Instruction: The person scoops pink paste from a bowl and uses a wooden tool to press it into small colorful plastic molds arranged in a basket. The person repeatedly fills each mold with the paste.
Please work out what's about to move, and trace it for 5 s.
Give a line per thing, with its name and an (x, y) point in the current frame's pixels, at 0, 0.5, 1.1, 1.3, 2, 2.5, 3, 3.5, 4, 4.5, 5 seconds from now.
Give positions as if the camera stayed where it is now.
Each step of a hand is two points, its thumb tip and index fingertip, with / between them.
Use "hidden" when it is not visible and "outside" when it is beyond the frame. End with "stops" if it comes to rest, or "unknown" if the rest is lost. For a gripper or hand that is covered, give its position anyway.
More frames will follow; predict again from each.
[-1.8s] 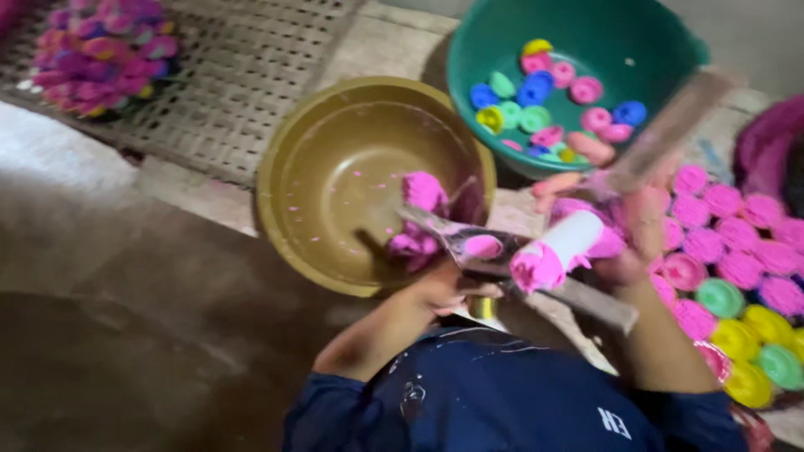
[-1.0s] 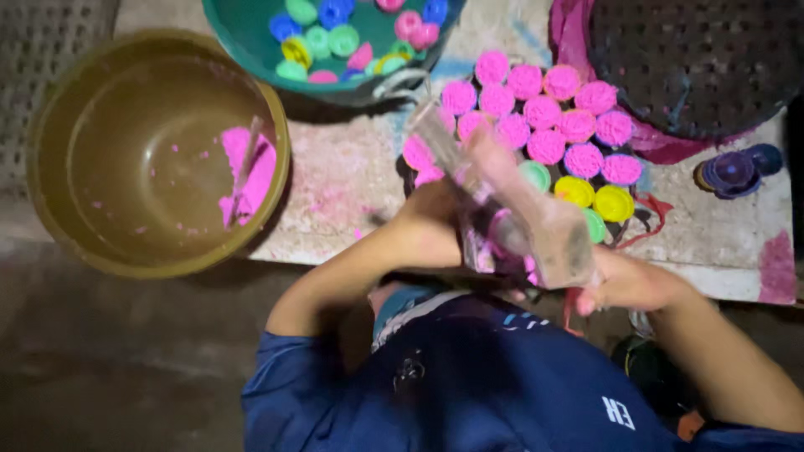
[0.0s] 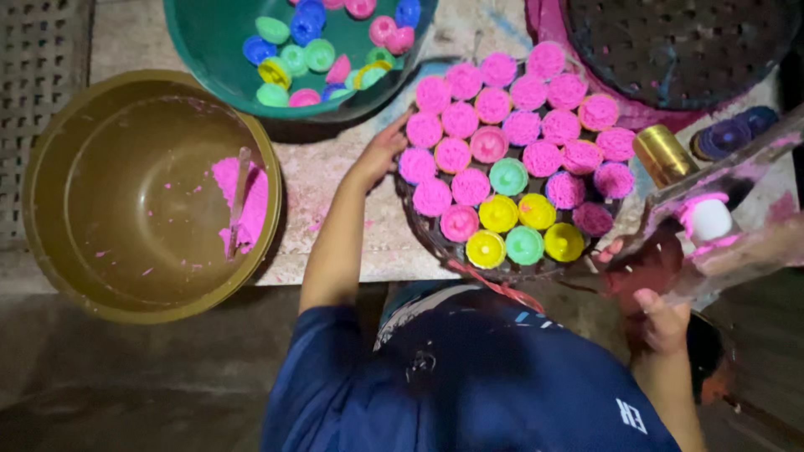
wooden dough press with brass nozzle: (711, 220) (647, 197) (631, 203) (611, 191) (480, 182) (463, 183) (463, 176) (473, 176) (498, 166) (523, 161) (523, 145)
left hand: (408, 141)/(411, 114) (388, 130)/(386, 110) (443, 225)/(447, 222) (450, 212)/(452, 204) (375, 119)/(394, 120) (370, 116)/(386, 122) (375, 108)/(391, 116) (379, 101)/(394, 106) (439, 147)/(467, 163) (456, 119)/(475, 96) (452, 71)/(461, 90)
right hand: (644, 299)/(652, 236) (599, 278)/(601, 221) (580, 284)/(586, 226) (574, 276)/(561, 231) (530, 204)/(547, 246) (500, 211)/(511, 238) (501, 205)/(515, 229) (513, 198)/(523, 228) (539, 197)/(527, 209) (580, 181)/(562, 222) (561, 163)/(579, 201)

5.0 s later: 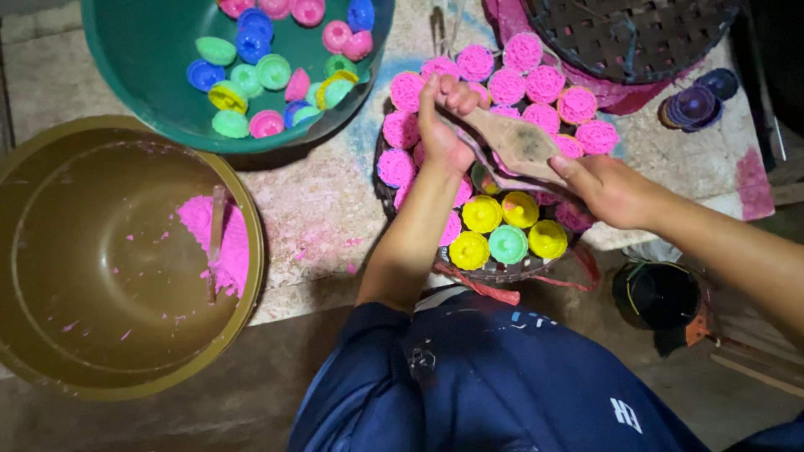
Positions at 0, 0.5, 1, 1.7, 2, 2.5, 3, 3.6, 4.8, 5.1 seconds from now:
wooden dough press with brass nozzle: (518, 147) (511, 149) (514, 148) (544, 115) (581, 94) outside outside outside (4, 432) (12, 423)
thin wooden spatula: (216, 241) (216, 241) (216, 241) (216, 241) (216, 241) (216, 241) (216, 241) (205, 275) (237, 244) (270, 271)
left hand: (435, 79)/(445, 97) (436, 79)/(442, 98) (439, 73)/(444, 92) (453, 121)/(476, 141) (470, 183)/(460, 138) outside/(554, 430) outside outside (45, 422)/outside (43, 414)/outside
right hand: (559, 162)/(577, 195) (550, 163)/(561, 192) (551, 161)/(558, 181) (590, 143)/(586, 167) (616, 139)/(599, 145) (581, 438)/(554, 362) outside (152, 296)/(129, 290) (173, 292)/(181, 280) (226, 320)/(236, 311)

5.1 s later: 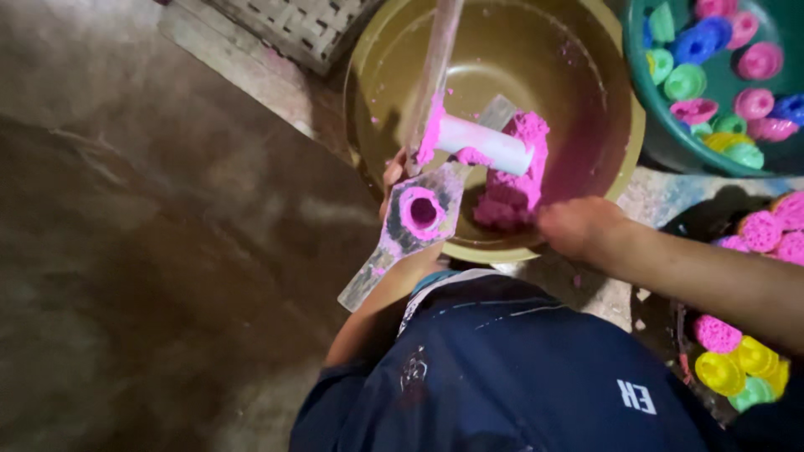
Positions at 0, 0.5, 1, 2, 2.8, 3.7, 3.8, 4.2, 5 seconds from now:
wooden dough press with brass nozzle: (433, 169) (501, 189) (480, 165) (499, 185) (439, 120) (414, 58) (399, 44) (779, 276) outside
thin wooden spatula: (525, 221) (579, 192) (543, 201) (506, 216) (529, 165) (491, 180) (512, 185) (558, 188) (558, 188)
left hand: (454, 182)/(423, 148) (494, 198)/(483, 140) (477, 198)/(471, 155) (500, 211)/(509, 169) (471, 163)/(460, 123) (438, 86)/(375, 25) (421, 100)/(398, 73) (663, 315)/(688, 290) outside
right hand: (557, 231)/(558, 231) (632, 200)/(617, 190) (636, 239)/(618, 217) (533, 230)/(526, 213) (635, 214)/(608, 189) (528, 224)/(516, 178) (537, 215)/(528, 180) outside outside

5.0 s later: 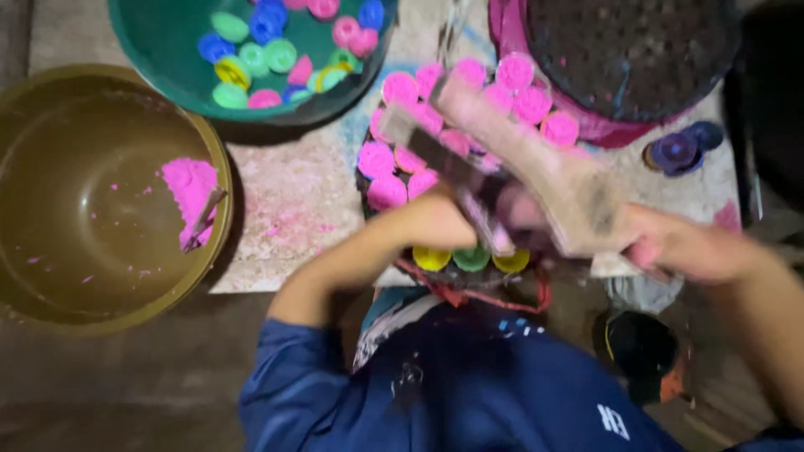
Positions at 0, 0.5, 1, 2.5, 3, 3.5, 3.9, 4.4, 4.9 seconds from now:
wooden dough press with brass nozzle: (528, 201) (517, 165) (508, 145) (481, 127) (462, 123) (464, 118) (470, 112) (480, 109) (533, 95)
left hand: (508, 257)/(524, 211) (409, 69)/(438, 57) (411, 53)/(428, 54) (386, 65)/(400, 48) (378, 58)/(390, 58) (380, 58)/(393, 55) (381, 51)/(395, 49) (402, 42)/(434, 38) (433, 148)/(429, 107)
right hand: (632, 246)/(550, 202) (586, 193)/(551, 227) (557, 181)/(544, 217) (532, 142)/(516, 191) (501, 144)/(505, 177) (501, 138)/(511, 174) (504, 135)/(509, 171) (518, 132)/(515, 156) (565, 134)/(550, 158)

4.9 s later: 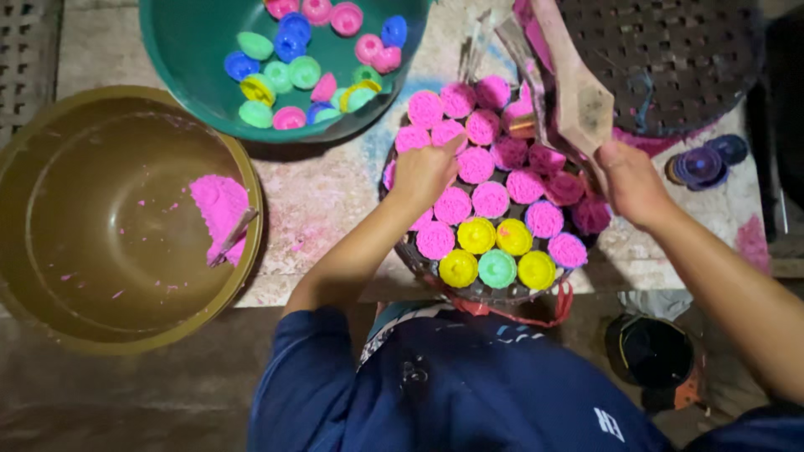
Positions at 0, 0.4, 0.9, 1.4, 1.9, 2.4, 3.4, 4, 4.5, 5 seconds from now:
wooden dough press with brass nozzle: (572, 107) (569, 197) (625, 180) (587, 207) (546, 188) (530, 188) (547, 185) (575, 177) (537, 207) outside
left hand: (467, 159)/(465, 118) (493, 95)/(521, 94) (497, 236)/(504, 223) (518, 170)/(528, 137) (477, 107)/(484, 123) (468, 108)/(471, 127) (489, 99)/(489, 115) (489, 174)/(492, 178) (536, 260)/(545, 198) outside/(383, 416)
right hand: (605, 148)/(586, 170) (623, 207)/(596, 246) (683, 220)/(611, 230) (636, 241)/(587, 257) (590, 204)/(586, 250) (567, 206)/(570, 243) (585, 200)/(583, 223) (619, 213)/(598, 237) (584, 263)/(584, 230) outside/(420, 392)

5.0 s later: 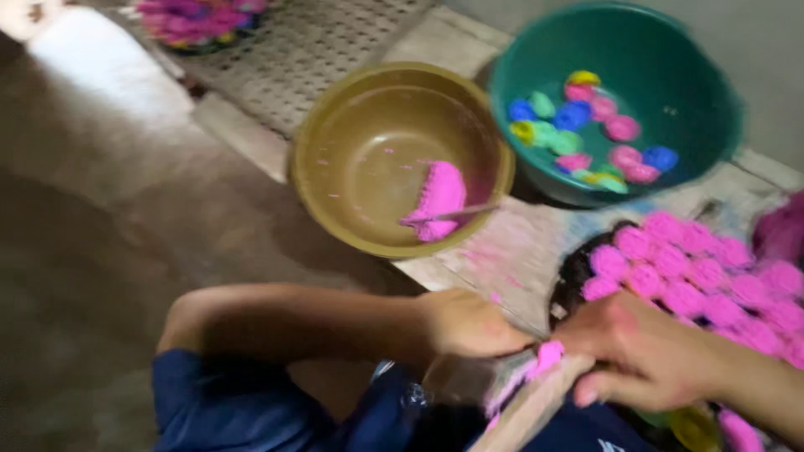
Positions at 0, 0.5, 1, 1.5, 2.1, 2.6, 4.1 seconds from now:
wooden dough press with brass nozzle: (521, 389) (371, 241) (314, 178) (314, 184) (325, 174) (362, 181) (319, 125)
thin wooden spatula: (452, 215) (452, 215) (414, 212) (445, 210) (447, 228) (405, 194) (386, 191)
left hand: (479, 383)/(520, 359) (304, 257)/(329, 240) (333, 222)/(333, 202) (336, 204)/(323, 177) (352, 184)/(330, 149) (372, 219)/(358, 163) (330, 141)/(272, 89)
right hand: (578, 402)/(562, 362) (438, 270)/(438, 248) (413, 202)/(409, 171) (466, 193)/(447, 196) (462, 223)/(454, 222) (417, 201)/(419, 193) (387, 215)/(390, 194)

